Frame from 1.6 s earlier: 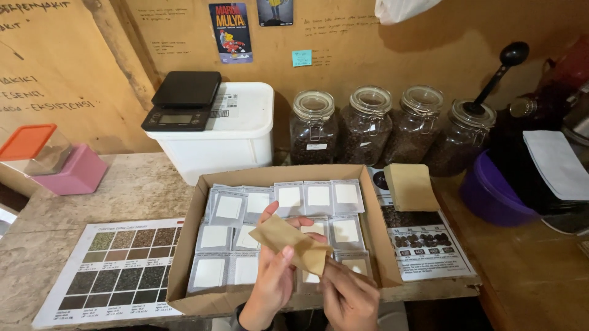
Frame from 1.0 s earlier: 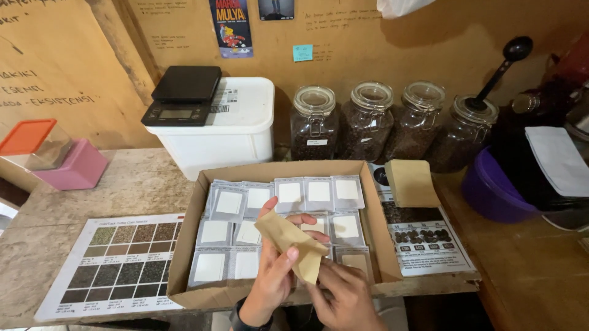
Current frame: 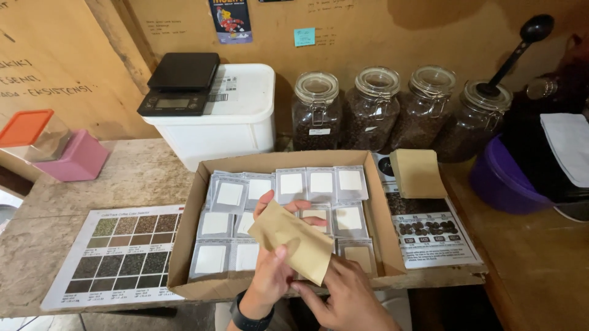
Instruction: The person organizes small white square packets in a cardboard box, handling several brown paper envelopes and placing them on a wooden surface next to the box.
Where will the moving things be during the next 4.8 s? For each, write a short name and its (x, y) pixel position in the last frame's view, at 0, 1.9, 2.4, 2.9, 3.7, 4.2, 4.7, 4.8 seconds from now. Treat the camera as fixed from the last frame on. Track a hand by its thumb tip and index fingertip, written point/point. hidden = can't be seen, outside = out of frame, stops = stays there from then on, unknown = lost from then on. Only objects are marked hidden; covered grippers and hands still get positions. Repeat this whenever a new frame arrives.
brown paper envelope: (292, 241) (285, 220) (281, 221) (281, 221) (275, 218) stops
left hand: (285, 244)/(275, 195) (270, 221)/(267, 196) (268, 221)/(262, 195) (270, 221)/(262, 195) (262, 217)/(257, 194) stops

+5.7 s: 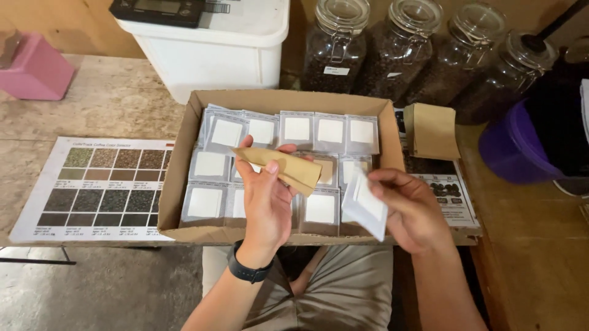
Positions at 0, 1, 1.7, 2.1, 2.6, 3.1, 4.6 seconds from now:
brown paper envelope: (281, 167) (292, 176) (301, 185) (304, 187) (307, 188) (306, 186) (302, 187)
white square packet: (366, 204) (345, 215) (335, 229) (336, 231) (334, 227) (334, 228) (341, 230)
left hand: (271, 163)/(252, 139) (301, 205)/(268, 132) (317, 197)/(311, 138) (321, 192)/(323, 152) (323, 196)/(322, 148) (319, 194)/(320, 143) (310, 188)/(302, 139)
right hand: (375, 191)/(371, 176) (345, 180)/(336, 184) (330, 200)/(335, 191) (332, 201)/(338, 192) (335, 199)/(337, 191) (334, 201)/(338, 192) (343, 205)/(351, 198)

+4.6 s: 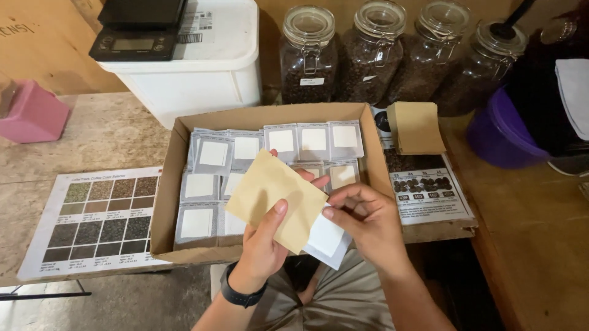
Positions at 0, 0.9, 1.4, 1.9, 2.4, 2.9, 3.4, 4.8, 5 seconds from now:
brown paper envelope: (276, 200) (273, 201) (283, 210) (269, 203) (264, 205) (268, 209) (274, 209) (275, 208) (285, 211)
white square packet: (326, 237) (326, 234) (333, 235) (317, 236) (313, 235) (322, 232) (326, 233) (328, 236) (328, 244)
left hand: (281, 202)/(274, 154) (269, 201)/(286, 165) (290, 217)/(313, 184) (276, 202)/(247, 162) (273, 207)/(253, 162) (271, 212)/(254, 165) (288, 218)/(254, 167) (285, 209)/(261, 168) (291, 213)/(275, 169)
right hand: (325, 212)/(332, 204) (325, 212)/(340, 200) (331, 221)/(337, 205) (313, 237)/(321, 227) (316, 238)/(315, 233) (327, 236)/(323, 230) (332, 236)/(326, 230) (337, 243)/(340, 235) (340, 235)/(333, 234)

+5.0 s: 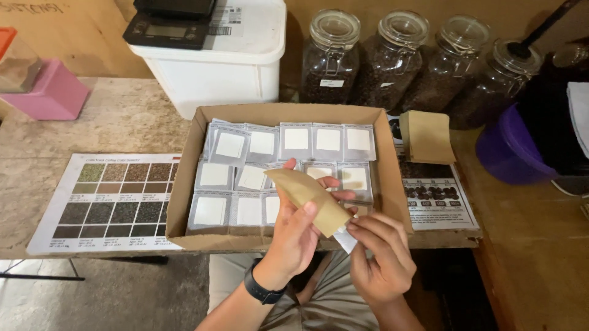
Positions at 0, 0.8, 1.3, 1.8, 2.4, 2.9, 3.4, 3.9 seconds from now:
brown paper envelope: (309, 200) (311, 212) (350, 220) (426, 254) outside outside outside outside
left hand: (313, 203)/(297, 160) (303, 198)/(307, 157) (353, 222)/(352, 189) (430, 265)/(426, 248) (380, 246)/(371, 221) (343, 214)/(333, 223) (353, 232)/(350, 218) (421, 239)/(419, 214)
right hand: (358, 229)/(351, 227) (346, 234)/(341, 234) (406, 248)/(391, 229) (475, 282)/(474, 260) outside outside outside outside

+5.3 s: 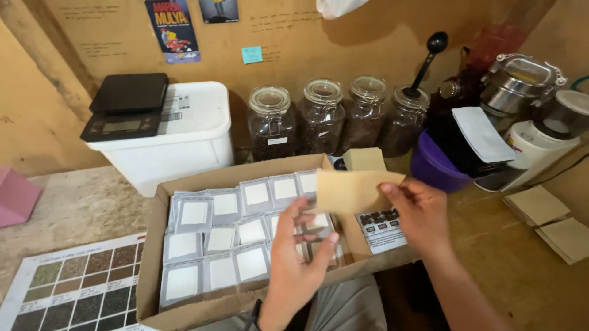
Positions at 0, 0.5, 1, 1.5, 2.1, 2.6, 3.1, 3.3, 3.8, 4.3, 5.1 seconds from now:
brown paper envelope: (357, 191) (308, 226) (292, 220) (238, 241) (245, 244) (243, 242) (229, 235) (229, 234) (224, 247) (232, 250) (236, 253)
left hand: (334, 235)/(307, 199) (274, 237)/(272, 248) (253, 229)/(241, 212) (230, 230)/(220, 209) (236, 230)/(239, 208) (232, 223)/(232, 205) (226, 229)/(200, 202) (222, 234)/(217, 204) (219, 235)/(206, 210) (223, 234)/(216, 214) (196, 233)/(221, 218)
right hand: (383, 188)/(381, 183) (336, 224)/(331, 219) (317, 225)/(318, 218) (254, 276)/(250, 264) (258, 282)/(259, 281) (265, 268)/(253, 266) (243, 293)/(236, 264) (238, 296)/(238, 262) (243, 291)/(248, 272) (245, 283)/(247, 259) (253, 270)/(241, 245)

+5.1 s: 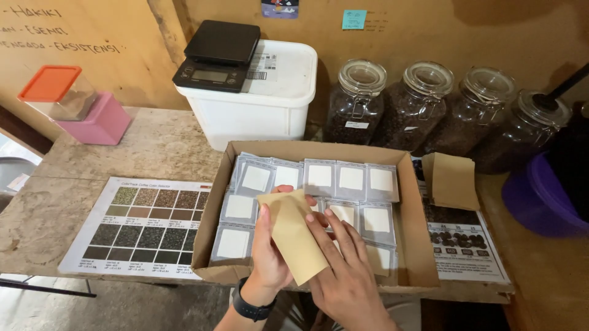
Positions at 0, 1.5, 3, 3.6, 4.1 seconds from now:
brown paper envelope: (294, 234) (306, 232) (294, 218) (289, 214) (289, 214)
white square packet: (376, 220) (376, 220) (384, 216) (341, 241) (334, 235)
left hand: (265, 205)/(292, 195) (304, 223)/(301, 189) (276, 201)/(280, 186) (273, 198)/(280, 187) (273, 202)/(275, 185)
right hand: (311, 259)/(305, 230) (307, 280)/(321, 249) (386, 221)/(390, 201) (349, 254)/(352, 248) (345, 246)/(345, 240)

